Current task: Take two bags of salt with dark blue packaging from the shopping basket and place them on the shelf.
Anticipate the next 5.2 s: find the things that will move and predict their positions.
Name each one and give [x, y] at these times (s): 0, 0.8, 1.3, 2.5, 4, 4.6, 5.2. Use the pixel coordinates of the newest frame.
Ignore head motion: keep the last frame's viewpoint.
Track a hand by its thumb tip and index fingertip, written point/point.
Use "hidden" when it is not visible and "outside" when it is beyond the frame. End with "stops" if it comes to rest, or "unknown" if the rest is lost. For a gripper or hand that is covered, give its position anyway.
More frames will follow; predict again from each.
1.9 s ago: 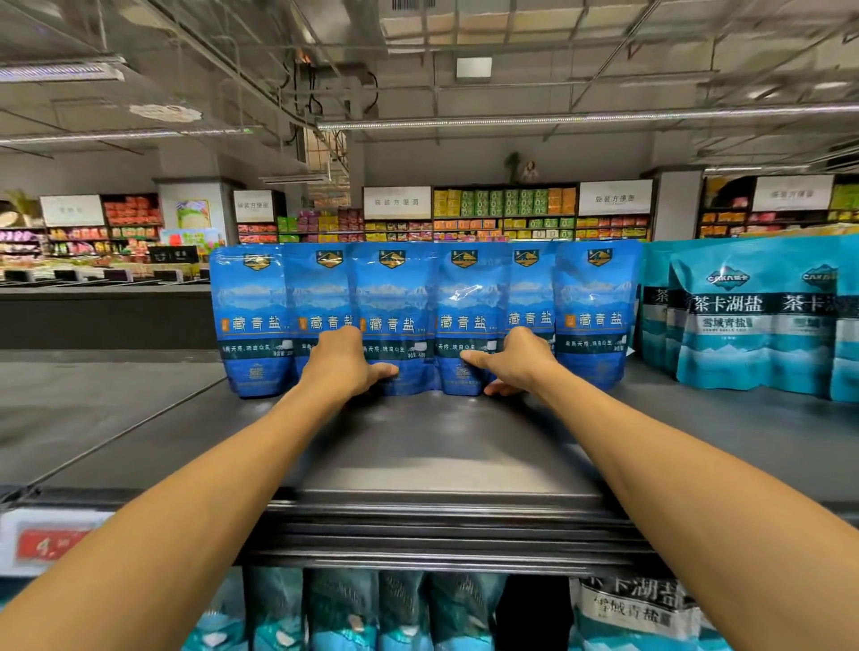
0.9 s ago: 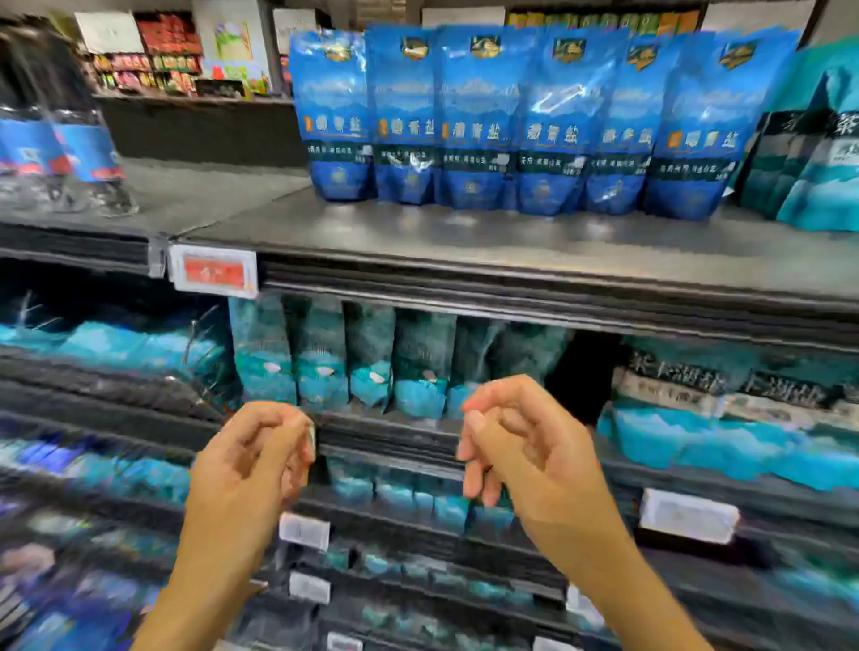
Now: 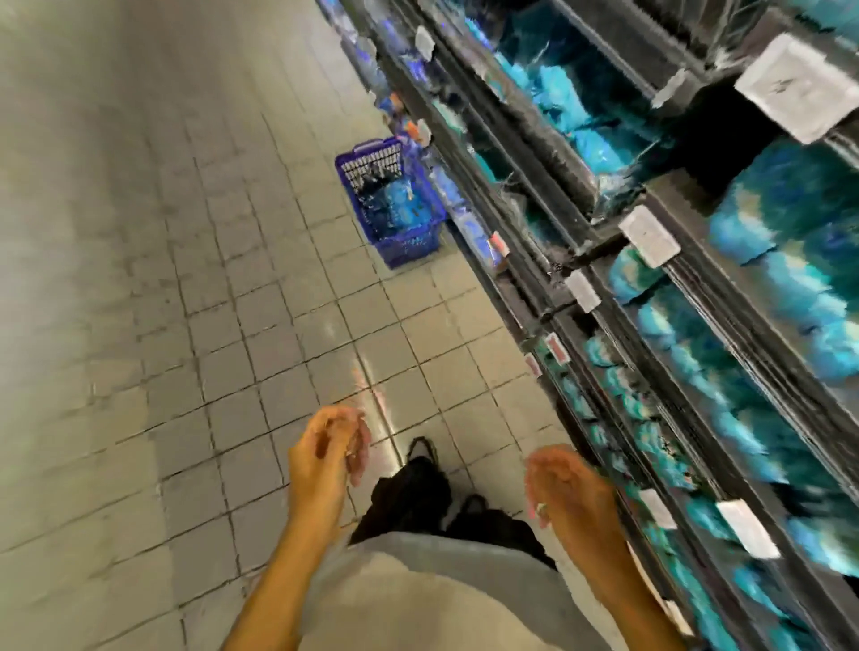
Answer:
dark blue salt bag: hidden hidden hidden hidden [395, 198] [359, 152] [313, 13]
dark blue salt bag: hidden hidden hidden hidden [397, 213] [368, 170] [320, 55]
left hand: [348, 412]/[364, 420] [142, 290]/[152, 286] [154, 138]/[163, 136] [235, 34]/[237, 36] [385, 209]/[385, 207] [354, 150]/[363, 159] [289, 15]/[314, 20]
right hand: [525, 463]/[523, 472] [309, 262]/[296, 267] [335, 164]/[328, 170] [275, 60]/[267, 64] [383, 212]/[390, 217] [357, 167]/[369, 175] [298, 49]/[324, 64]

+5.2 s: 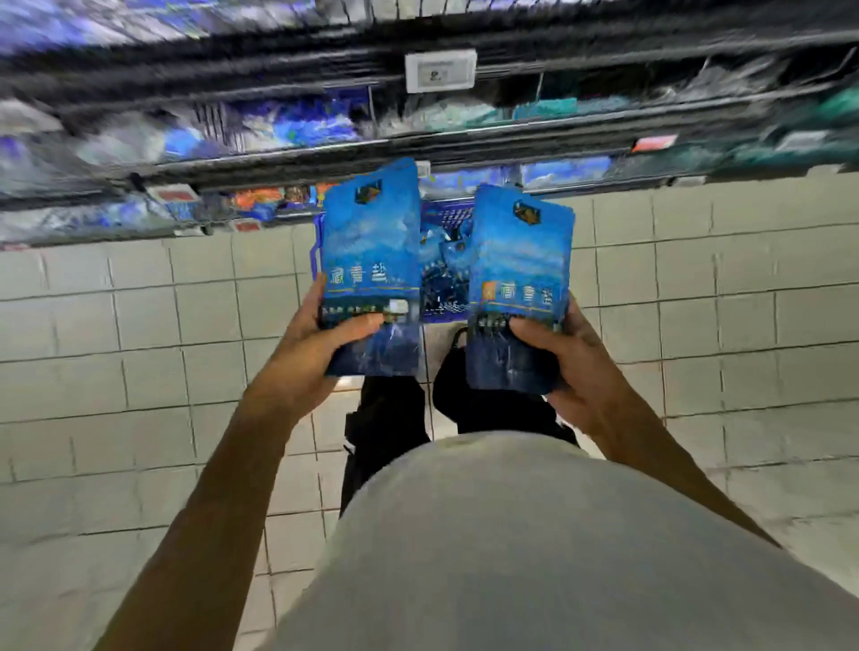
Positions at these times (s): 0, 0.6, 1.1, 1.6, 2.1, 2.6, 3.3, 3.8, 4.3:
dark blue salt bag: [372, 271] [560, 206] [772, 480] outside outside outside outside outside hidden
dark blue salt bag: [518, 289] [741, 379] outside outside outside outside outside outside hidden
left hand: [378, 325]/[368, 275] [528, 250]/[530, 219] [705, 481]/[712, 445] outside/[844, 577] outside outside outside outside unknown
right hand: [511, 331]/[513, 287] [680, 400]/[710, 357] outside outside outside outside outside outside unknown

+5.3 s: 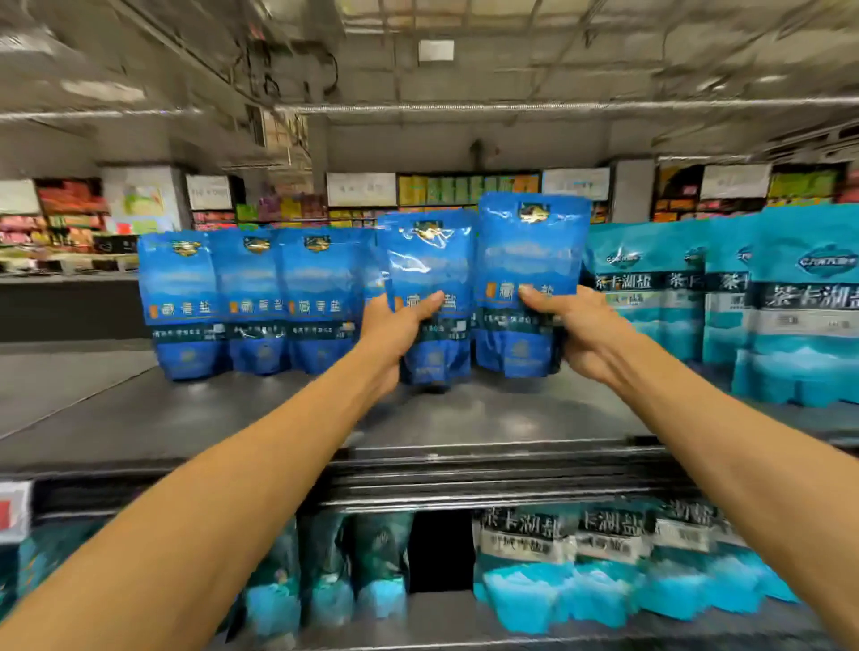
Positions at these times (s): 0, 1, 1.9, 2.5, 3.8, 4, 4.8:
dark blue salt bag: [428, 298] [443, 296] [417, 314] hidden hidden hidden hidden
dark blue salt bag: [528, 285] [506, 296] [480, 312] hidden hidden hidden hidden
left hand: [441, 303]/[432, 302] [435, 358]/[413, 350] [266, 531]/[286, 544] outside unknown
right hand: [515, 298]/[511, 286] [505, 332]/[524, 333] [384, 577]/[392, 561] outside unknown

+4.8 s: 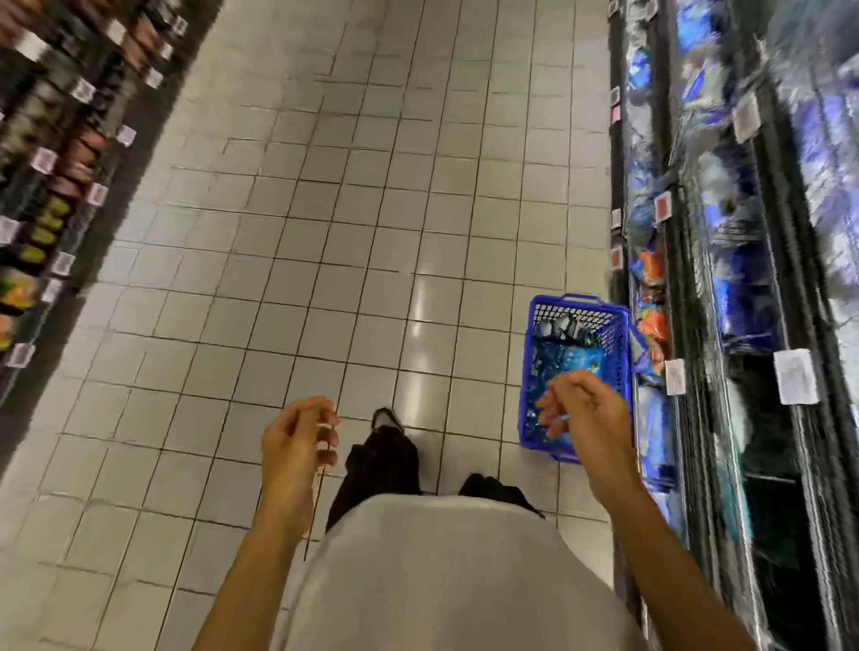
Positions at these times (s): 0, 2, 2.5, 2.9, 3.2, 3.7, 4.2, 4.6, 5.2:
dark blue salt bag: hidden [573, 399] [582, 409] [570, 376] [584, 343] [644, 286] [698, 322] [631, 393] [435, 502]
dark blue salt bag: hidden [565, 429] [561, 420] [562, 410] [574, 396] [635, 346] [675, 383] [521, 405] [278, 439]
left hand: [320, 405]/[336, 407] [557, 399]/[556, 388] [556, 410]/[558, 404] [557, 383]/[560, 381] [570, 345]/[576, 348] [624, 290]/[632, 297] [669, 319]/[686, 325] [589, 359]/[612, 382] [423, 486]/[441, 503]
right hand: [553, 382]/[547, 388] [548, 420]/[560, 443] [552, 410]/[557, 433] [576, 412]/[566, 400] [585, 402]/[574, 383] [662, 353]/[640, 323] [689, 374]/[672, 377] [532, 407]/[527, 427] [270, 440]/[267, 463]

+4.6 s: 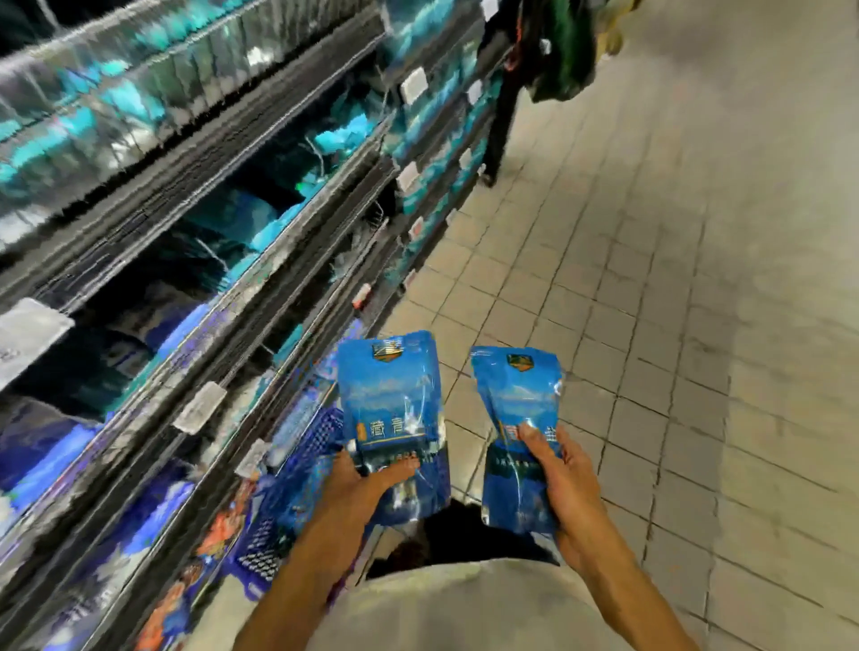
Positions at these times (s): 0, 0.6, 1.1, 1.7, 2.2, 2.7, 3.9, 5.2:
dark blue salt bag: [393, 425] [598, 394] [672, 297] [671, 140] [684, 65] [650, 3] outside outside
dark blue salt bag: [518, 438] [773, 482] [834, 345] [793, 153] [781, 69] [710, 14] outside outside
left hand: [414, 469]/[399, 442] [607, 405]/[571, 398] [681, 303]/[644, 309] [677, 141]/[650, 162] [687, 66]/[666, 83] [653, 7]/[638, 20] outside outside
right hand: [519, 430]/[511, 421] [751, 485]/[738, 472] [804, 360]/[797, 354] [765, 191]/[780, 173] [759, 103]/[768, 86] [703, 26]/[697, 27] outside outside

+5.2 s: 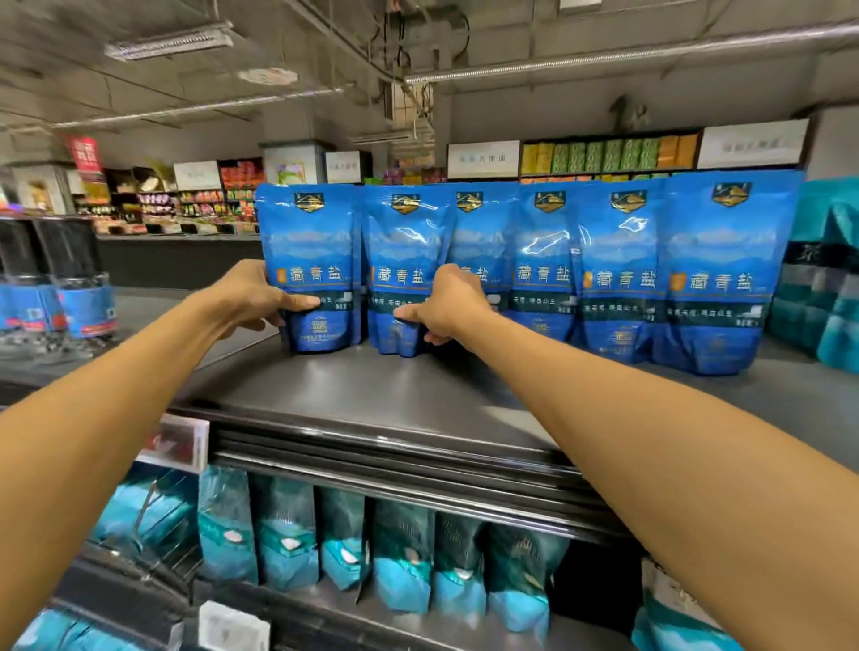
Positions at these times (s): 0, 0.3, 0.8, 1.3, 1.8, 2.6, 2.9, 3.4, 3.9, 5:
left hand: [320, 301]/[307, 294] [309, 312]/[300, 288] [316, 320]/[279, 293] [264, 334]/[262, 335] outside unknown
right hand: [393, 308]/[431, 306] [386, 309]/[423, 312] [384, 336]/[423, 326] [381, 311]/[384, 332] outside outside unknown

